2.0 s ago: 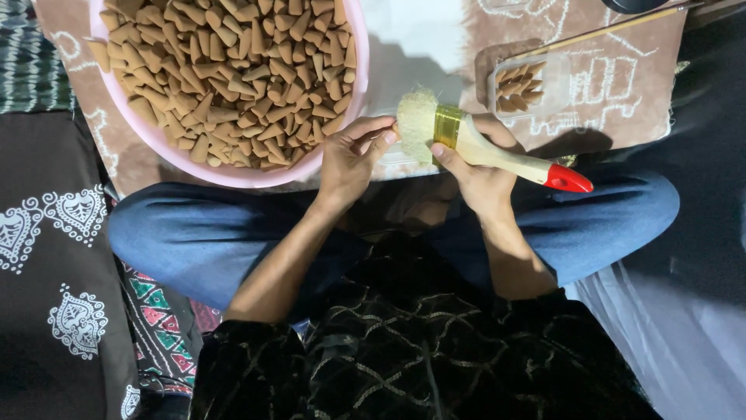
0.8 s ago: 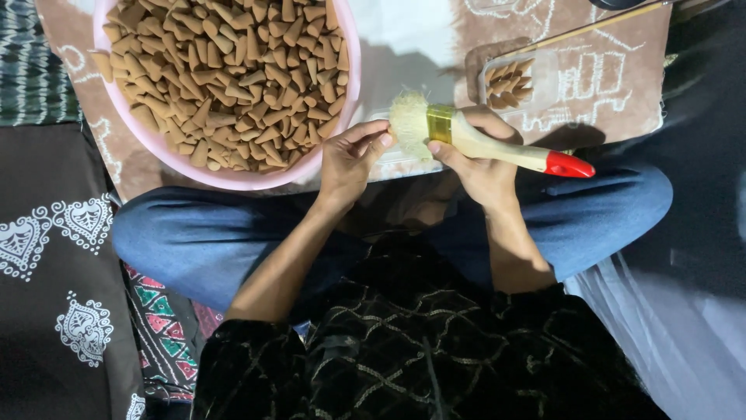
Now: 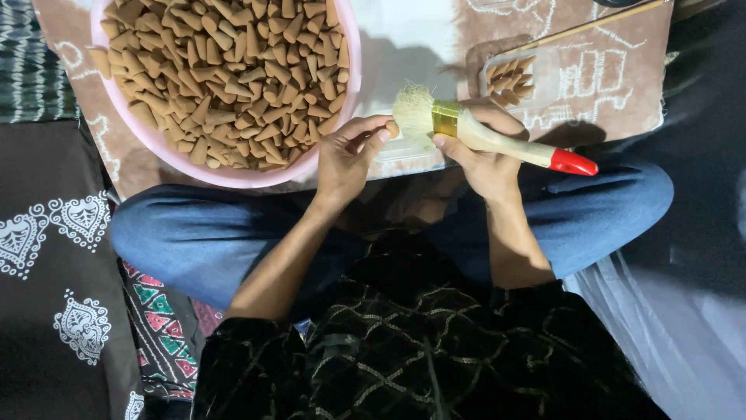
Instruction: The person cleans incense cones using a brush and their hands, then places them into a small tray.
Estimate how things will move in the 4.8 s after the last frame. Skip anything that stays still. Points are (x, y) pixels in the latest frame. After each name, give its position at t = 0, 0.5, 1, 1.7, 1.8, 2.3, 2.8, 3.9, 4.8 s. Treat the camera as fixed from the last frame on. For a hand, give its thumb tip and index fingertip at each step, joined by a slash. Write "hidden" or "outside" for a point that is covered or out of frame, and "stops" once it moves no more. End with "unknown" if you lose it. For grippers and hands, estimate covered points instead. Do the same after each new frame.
right hand: (430, 134)/(452, 121) (423, 137)/(445, 124) (418, 141)/(437, 126) (427, 132)/(451, 119) (420, 131)/(445, 117) (414, 135)/(438, 123) (417, 137)/(441, 123) (424, 139)/(446, 126) (425, 142)/(445, 124)

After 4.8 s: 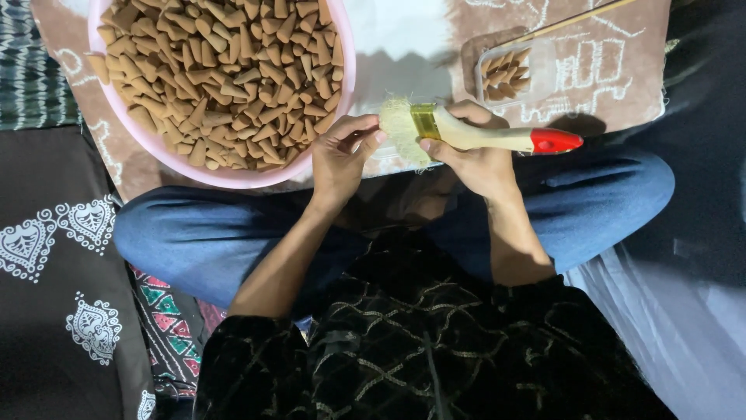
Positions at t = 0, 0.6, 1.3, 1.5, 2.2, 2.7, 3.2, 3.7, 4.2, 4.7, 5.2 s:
left hand: (387, 136)/(379, 118) (387, 133)/(381, 115) (382, 130)/(376, 111) (387, 132)/(382, 114) (374, 125)/(371, 108) (383, 132)/(378, 114) (378, 128)/(374, 111) (387, 133)/(371, 110) (383, 136)/(373, 117) (389, 136)/(379, 121) (396, 140)/(383, 122)

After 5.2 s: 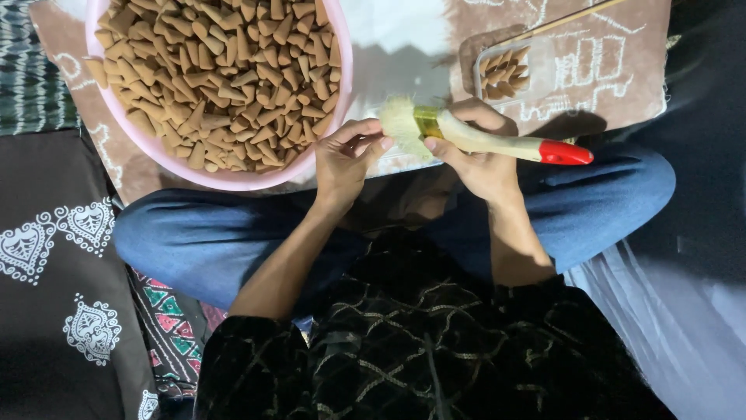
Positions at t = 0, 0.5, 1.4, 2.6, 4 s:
left hand: (394, 141)/(381, 123) (388, 136)/(376, 118) (384, 137)/(373, 119) (385, 137)/(376, 116) (378, 130)/(375, 109)

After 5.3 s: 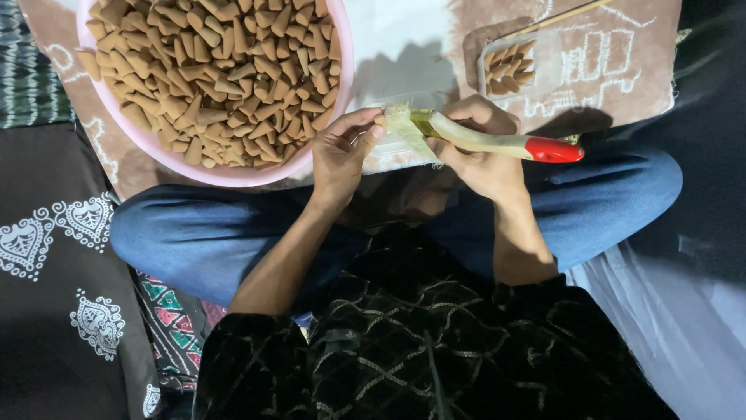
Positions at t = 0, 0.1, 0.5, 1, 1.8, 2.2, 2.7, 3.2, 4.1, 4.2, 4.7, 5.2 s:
wooden paintbrush with red tip: (483, 141) (487, 141) (486, 140) (482, 140) (485, 138) (476, 143) (480, 141) (489, 139) (481, 148) (483, 153) (488, 151) (497, 140)
brown incense cone: (380, 120) (383, 122) (385, 122) (379, 120) (381, 122) (378, 120) (381, 121) (382, 121) (387, 132) stops

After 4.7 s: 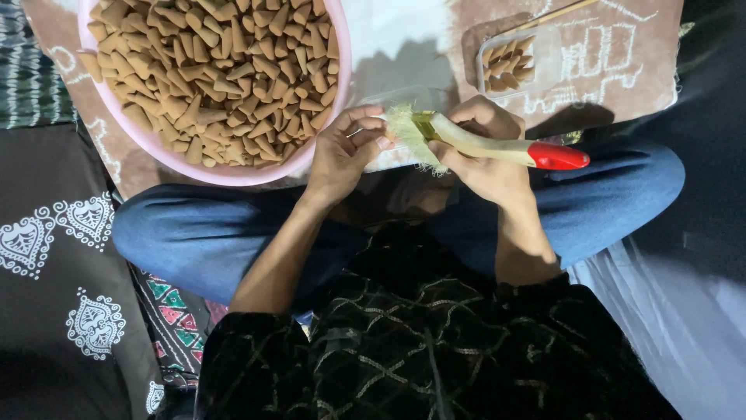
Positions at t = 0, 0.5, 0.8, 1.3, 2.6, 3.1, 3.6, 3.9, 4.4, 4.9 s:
wooden paintbrush with red tip: (486, 147) (495, 136) (490, 143) (487, 144) (479, 145) (483, 141) (483, 143) (489, 141) (475, 133) (475, 134)
brown incense cone: (388, 134) (387, 131) (387, 131) (380, 122) stops
left hand: (381, 139)/(376, 109) (384, 136)/(381, 113) (385, 134)/(382, 117) (379, 129)/(377, 112) (378, 128)/(373, 108) (373, 121)/(371, 101) (379, 125)/(377, 105) stops
right hand: (431, 134)/(447, 125) (431, 138)/(452, 120) (427, 136)/(446, 120) (432, 133)/(448, 120) (427, 133)/(442, 119) (428, 138)/(445, 126) (432, 131)/(448, 118) (433, 134)/(452, 116) (421, 123)/(439, 109) (417, 133)/(436, 113)

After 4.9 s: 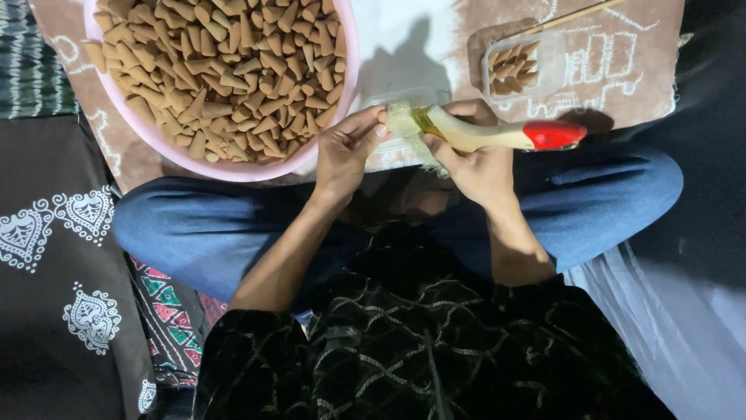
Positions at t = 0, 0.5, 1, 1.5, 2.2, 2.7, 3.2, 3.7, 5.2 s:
wooden paintbrush with red tip: (481, 135) (490, 135) (497, 138) (485, 132) (473, 147) (476, 155) (501, 141) (491, 146) (492, 138)
brown incense cone: (384, 119) (390, 123) (384, 124) (387, 131) (386, 138) (389, 138) (393, 122) (385, 119) (367, 122)
left hand: (384, 127)/(380, 104) (386, 128)/(383, 104) (384, 131)/(377, 95) (391, 138)/(383, 103) (388, 141)/(382, 106) (394, 137)/(376, 100) (390, 131)/(386, 110) (382, 125)/(381, 109) (354, 119)/(364, 125)
right hand: (424, 133)/(444, 113) (432, 123)/(452, 107) (438, 131)/(459, 112) (437, 131)/(457, 112) (426, 146)/(433, 125) (432, 137)/(442, 127) (437, 126)/(464, 109) (433, 136)/(454, 120) (447, 121)/(470, 105)

